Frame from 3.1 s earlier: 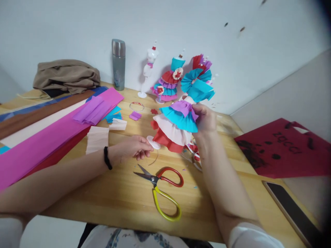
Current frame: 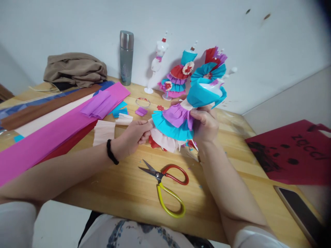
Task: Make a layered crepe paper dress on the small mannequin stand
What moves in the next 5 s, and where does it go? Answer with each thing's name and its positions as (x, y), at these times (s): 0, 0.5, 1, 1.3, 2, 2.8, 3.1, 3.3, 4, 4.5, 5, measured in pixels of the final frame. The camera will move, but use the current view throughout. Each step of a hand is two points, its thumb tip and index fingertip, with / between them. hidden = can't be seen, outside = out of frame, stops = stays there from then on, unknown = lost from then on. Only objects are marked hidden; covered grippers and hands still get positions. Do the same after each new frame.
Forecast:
small mannequin in layered crepe paper dress: (179, 117) (180, 117) (188, 116) (181, 120) (184, 118) (171, 119) (173, 118) (172, 117) (174, 112) (161, 106) (149, 101)
left hand: (156, 123)/(148, 131) (154, 125)/(148, 133) (155, 112)/(153, 114) (167, 118)/(175, 109) (153, 110)/(156, 116) (160, 137)/(162, 122) (158, 141)/(159, 120) (164, 128)/(173, 107) (176, 117)/(180, 101) unknown
right hand: (191, 113)/(194, 109) (191, 113)/(192, 107) (194, 103)/(193, 103) (183, 106)/(177, 104) (191, 107)/(195, 105) (176, 116)/(169, 107) (173, 120)/(172, 108) (168, 128)/(169, 110) (167, 124)/(170, 104) (168, 111)/(175, 114) (165, 115)/(171, 111)

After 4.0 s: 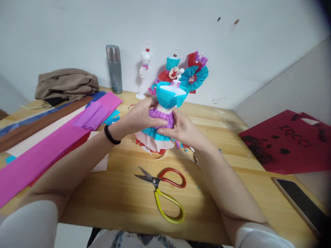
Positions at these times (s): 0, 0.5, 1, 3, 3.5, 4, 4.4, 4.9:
small mannequin in layered crepe paper dress: (161, 118) (149, 114) (137, 109) hidden (139, 124) (137, 121) (138, 122) (136, 119)
right hand: (155, 130)/(157, 111) (155, 118)/(163, 119) (153, 121)/(159, 117) (154, 126)/(150, 130) (152, 134)/(143, 130) (144, 142)/(141, 130) (142, 141)/(144, 130) (143, 141)/(142, 128)

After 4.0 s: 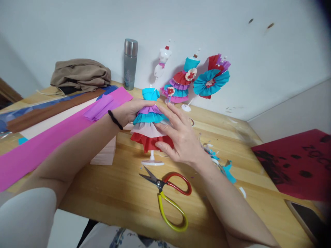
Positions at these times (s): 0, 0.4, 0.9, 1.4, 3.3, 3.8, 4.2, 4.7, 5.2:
small mannequin in layered crepe paper dress: (149, 119) (150, 120) (148, 116) hidden (153, 102) (154, 100) (156, 100) (156, 100) (155, 97)
right hand: (155, 142)/(153, 128) (153, 140)/(155, 129) (154, 141)/(154, 126) (174, 124)/(167, 118) (167, 131)/(164, 119) (182, 116)/(172, 116) (181, 117)/(175, 111) (176, 119)/(172, 117) (174, 123)/(171, 124)

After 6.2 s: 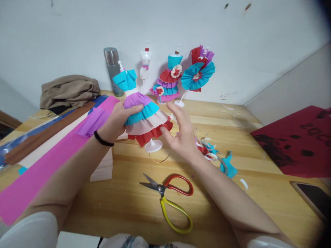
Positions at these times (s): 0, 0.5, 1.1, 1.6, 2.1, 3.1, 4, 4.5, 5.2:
small mannequin in layered crepe paper dress: (140, 110) (136, 108) (143, 110) (167, 121) (167, 136) (143, 119) (141, 117) stops
left hand: (147, 105)/(148, 100) (141, 105)/(144, 99) (154, 114)/(151, 106) (161, 131)/(163, 113) (167, 122)/(167, 114) (142, 106)/(148, 111) (140, 105)/(143, 110) (138, 102)/(142, 106) (137, 104)/(144, 107)
right hand: (161, 128)/(163, 105) (164, 127)/(162, 127) (164, 124)/(162, 110) (162, 122)/(167, 119) (174, 118)/(170, 113) (165, 127)/(160, 130) (167, 124)/(163, 126) (165, 124)/(167, 129) (168, 126)/(164, 130)

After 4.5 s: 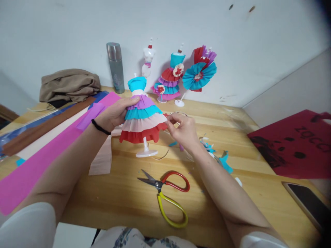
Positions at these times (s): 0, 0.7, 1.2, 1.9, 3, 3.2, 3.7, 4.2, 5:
small mannequin in layered crepe paper dress: (142, 112) (141, 111) (143, 114) (143, 117) (142, 120) (141, 114) (139, 109) (137, 112) (146, 125)
left hand: (140, 98)/(143, 103) (138, 100)/(145, 104) (141, 102)/(147, 105) (144, 104)/(149, 109) (145, 107)/(146, 109) (144, 103)/(146, 106) (139, 98)/(142, 101) (137, 97)/(138, 102) (152, 113)/(157, 116)
right hand: (165, 121)/(166, 126) (168, 123)/(164, 127) (167, 124)/(160, 125) (163, 127)/(156, 127) (154, 131)/(150, 134) (154, 139)/(151, 136) (163, 119)/(160, 123) (157, 124)/(163, 133) (157, 126)/(156, 131)

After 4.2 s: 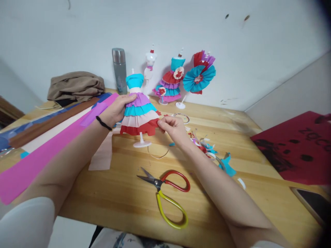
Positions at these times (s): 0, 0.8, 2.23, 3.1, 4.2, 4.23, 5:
small mannequin in layered crepe paper dress: (138, 109) (146, 121) (142, 122) (145, 123) (141, 115) stops
left hand: (139, 96)/(139, 99) (153, 110)/(157, 113) unknown
right hand: (157, 121)/(163, 130) (157, 122)/(156, 127) (155, 130)/(146, 128) (153, 125)/(147, 128) (148, 134)/(143, 138) (148, 135)/(143, 138) (164, 121)/(160, 118)

